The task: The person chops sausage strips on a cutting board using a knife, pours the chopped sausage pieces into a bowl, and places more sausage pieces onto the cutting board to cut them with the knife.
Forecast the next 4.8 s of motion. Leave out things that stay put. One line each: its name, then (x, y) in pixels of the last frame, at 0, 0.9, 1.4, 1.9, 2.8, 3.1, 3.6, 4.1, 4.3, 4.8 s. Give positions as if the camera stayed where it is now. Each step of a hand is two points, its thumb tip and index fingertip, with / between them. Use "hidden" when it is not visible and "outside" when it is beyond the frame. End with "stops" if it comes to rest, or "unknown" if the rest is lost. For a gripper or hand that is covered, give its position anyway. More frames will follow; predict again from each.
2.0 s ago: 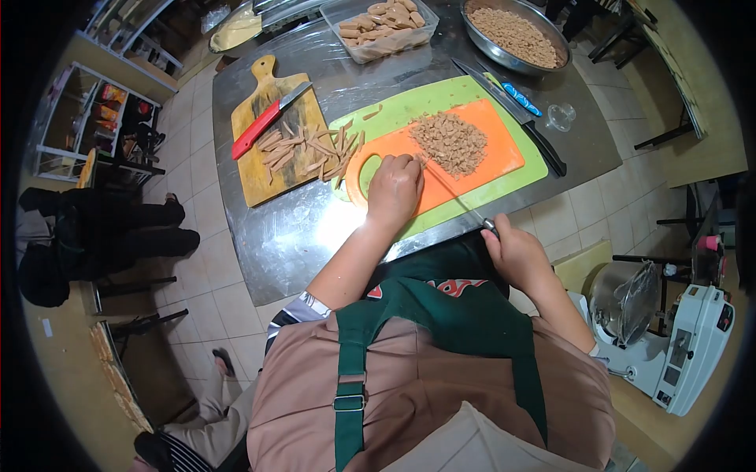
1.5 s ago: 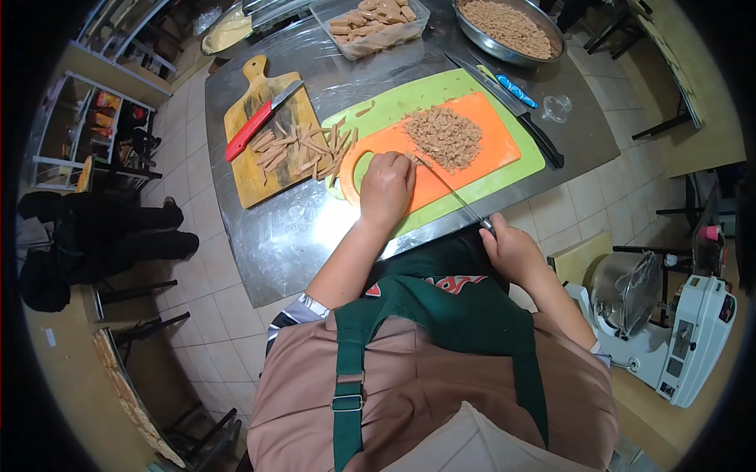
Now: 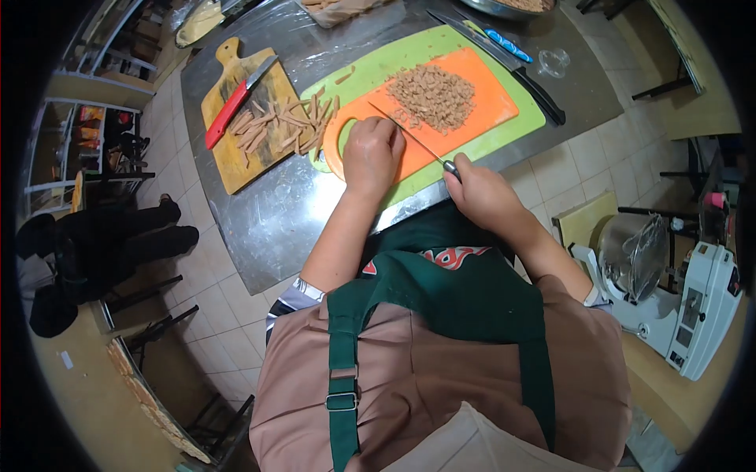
black-handled knife with dark blade: (430, 153) (450, 172) (435, 164) (444, 166) (434, 161) (446, 166) (444, 168) (425, 161) (441, 168) (421, 165)
left hand: (398, 132)/(391, 133) (393, 136)/(387, 139) (391, 139)/(387, 139) (393, 133)/(388, 134) (389, 135)/(384, 137) (387, 137)/(382, 138) (385, 138)/(377, 142) (383, 138)/(377, 139) (382, 137)/(372, 140) (380, 142)/(374, 144)
right hand: (447, 178)/(461, 173) (466, 197)/(480, 192) (454, 191)/(469, 186) (461, 188)/(476, 182) (454, 186)/(467, 181) (465, 191)/(480, 185) (463, 191)/(476, 185) (445, 185)/(459, 179) (462, 193)/(475, 186) (442, 190)/(457, 183)

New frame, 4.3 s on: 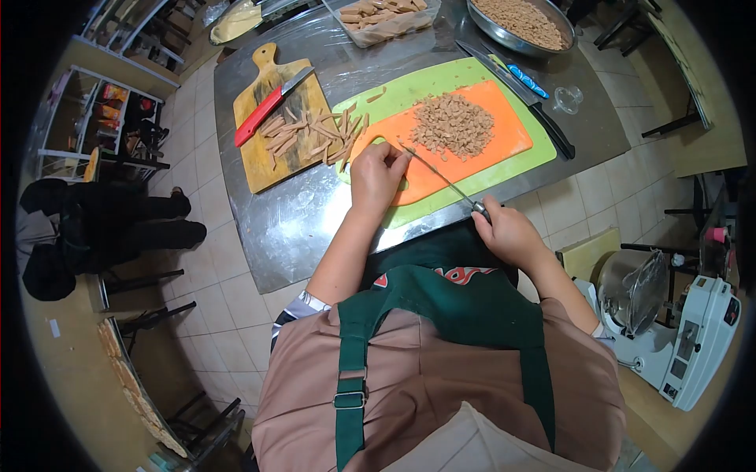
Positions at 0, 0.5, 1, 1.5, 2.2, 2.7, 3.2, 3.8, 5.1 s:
black-handled knife with dark blade: (458, 191) (440, 187) (455, 192) (447, 192) (493, 166) (496, 167) (462, 187) (459, 189) (455, 167)
left hand: (407, 157)/(397, 159) (405, 161)/(398, 163) (405, 162)/(397, 162) (403, 160)/(396, 162) (437, 155)/(426, 152) (429, 152)/(422, 151) (397, 155)/(388, 154) (411, 162)/(401, 160) (457, 183)/(443, 133)
right hand: (476, 216)/(488, 211) (458, 212)/(472, 206) (473, 218)/(485, 213) (463, 215)/(475, 212) (509, 196)/(512, 192) (509, 196)/(513, 190) (478, 209)/(490, 207) (479, 213)/(489, 210) (469, 182)/(466, 199)

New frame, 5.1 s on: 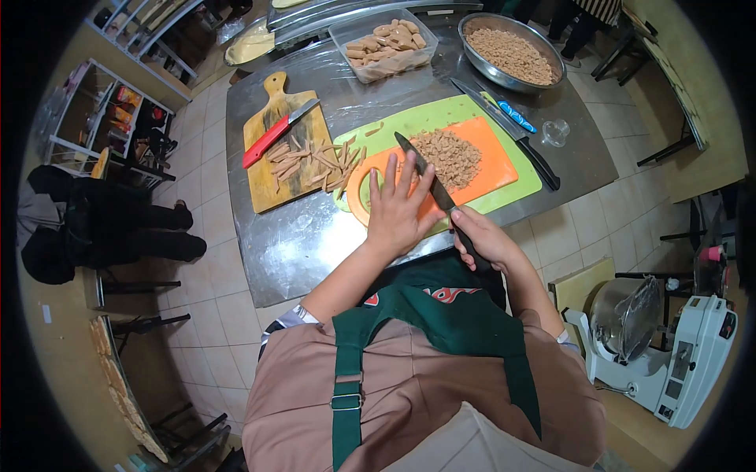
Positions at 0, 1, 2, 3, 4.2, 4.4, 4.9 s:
black-handled knife with dark blade: (442, 198) (515, 145) (518, 154) stops
orange cutting board: (433, 175) (433, 175) (428, 176) (403, 134) (459, 40) (450, 33) (465, 50)
pile of chopped sausage: (448, 158) (448, 158) (442, 158) (414, 109) (498, 35) hidden hidden
left hand: (442, 213)/(431, 166) (345, 191)/(344, 185) (357, 203)/(360, 207) (329, 190)/(326, 169) (427, 42)/(425, 30) (410, 37)/(408, 22) (428, 46)/(426, 31)
right hand: (454, 212)/(451, 228) (523, 171)/(533, 160) (501, 172)/(506, 155) (520, 91)/(520, 86) (502, 34)/(501, 32) (523, 32)/(523, 33) (456, 42)/(442, 22)

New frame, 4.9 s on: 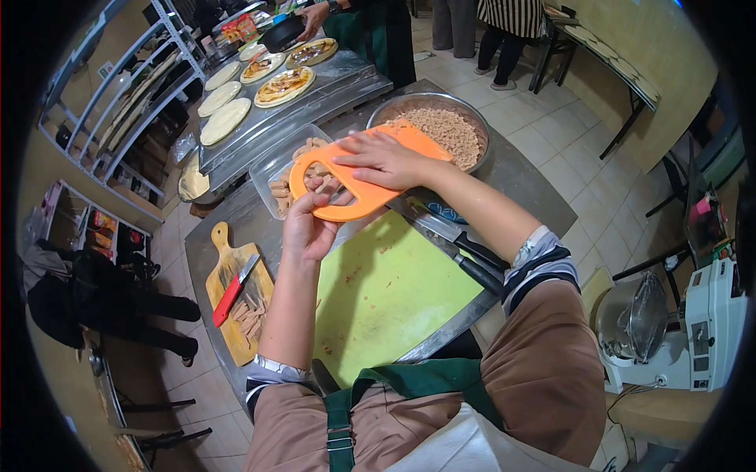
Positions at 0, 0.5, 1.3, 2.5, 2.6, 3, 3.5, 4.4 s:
orange cutting board: (371, 169) (357, 172) (284, 269) (263, 287) (255, 290) (228, 312) (217, 330) (212, 336)
left hand: (324, 197)/(320, 176) (310, 204)/(307, 184) (234, 348)/(225, 331) (221, 369)/(213, 354) (218, 372)/(209, 358) (207, 397)/(199, 385) (202, 409)/(194, 397) (201, 418)/(193, 408)
right hand: (356, 170)/(338, 150) (405, 120)/(404, 106) (407, 130)/(408, 115) (437, 137)/(431, 131) (420, 147)/(410, 142) (362, 222)/(357, 212) (374, 254)/(381, 226) (396, 298)/(384, 292)

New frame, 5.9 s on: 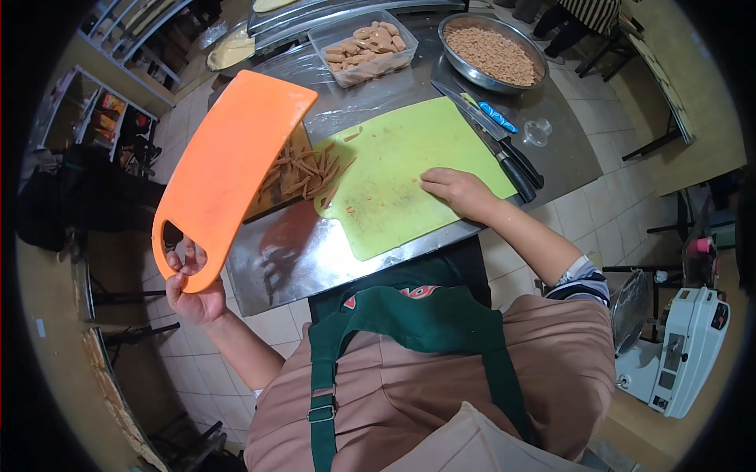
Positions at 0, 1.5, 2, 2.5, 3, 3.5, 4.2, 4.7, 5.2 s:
orange cutting board: (230, 172) (382, 183) (400, 181) (407, 180) stops
black-handled knife with shiny blade: (499, 135) (501, 135) (524, 143) (526, 148) (520, 132) (527, 137) stops
bunch of sausage strips: hidden (271, 168) (271, 168) (271, 168) (271, 168) (278, 166) (288, 167) (290, 165) (280, 160)
left hand: (179, 279)/(173, 264) (316, 229)/(320, 210) (338, 224)/(309, 189) (348, 228)/(313, 187) (329, 219)/(314, 199) (283, 170)/(267, 147) (285, 171)/(277, 159) (286, 168)/(280, 160) (280, 166)/(277, 153)
right hand: (440, 194)/(426, 184) (513, 155)/(509, 131) (548, 176)/(544, 157) (540, 171)/(536, 153) (532, 152)/(529, 134) (371, 163)/(358, 146) (303, 176)/(295, 167) (336, 161)/(335, 158) (377, 157)/(369, 150)

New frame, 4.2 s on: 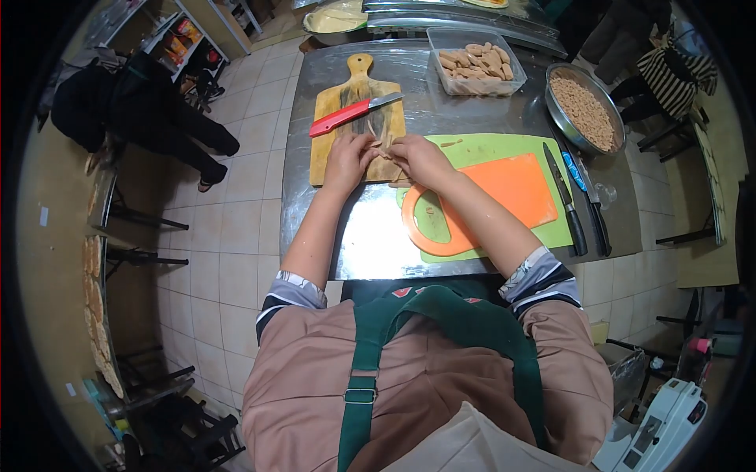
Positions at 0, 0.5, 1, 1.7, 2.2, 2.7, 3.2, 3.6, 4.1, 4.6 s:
black-handled knife with dark blade: (567, 201) (567, 201) (567, 201) (567, 201) (567, 201) (567, 201) (567, 201) (566, 203) (547, 214) (523, 236)
bunch of sausage strips: (378, 150) (380, 148) (374, 140) (477, 196) (478, 198) (481, 195) (471, 198) (471, 198) (483, 197) (488, 194)
left hand: (376, 152)/(372, 138) (378, 150)/(374, 140) (376, 146)/(375, 132) (479, 211)/(484, 175) (477, 219)/(479, 178) (477, 202)/(475, 186) (455, 170)/(452, 162) (456, 187)/(451, 164) (480, 214)/(484, 185) (489, 205)/(490, 180)
right hand: (393, 164)/(387, 153) (435, 161)/(432, 158) (474, 171)/(466, 162) (495, 211)/(495, 174) (486, 208)/(485, 188) (490, 194)/(489, 188) (541, 190)/(542, 177) (570, 219)/(576, 204) (560, 229)/(555, 214) (532, 256)/(525, 243)

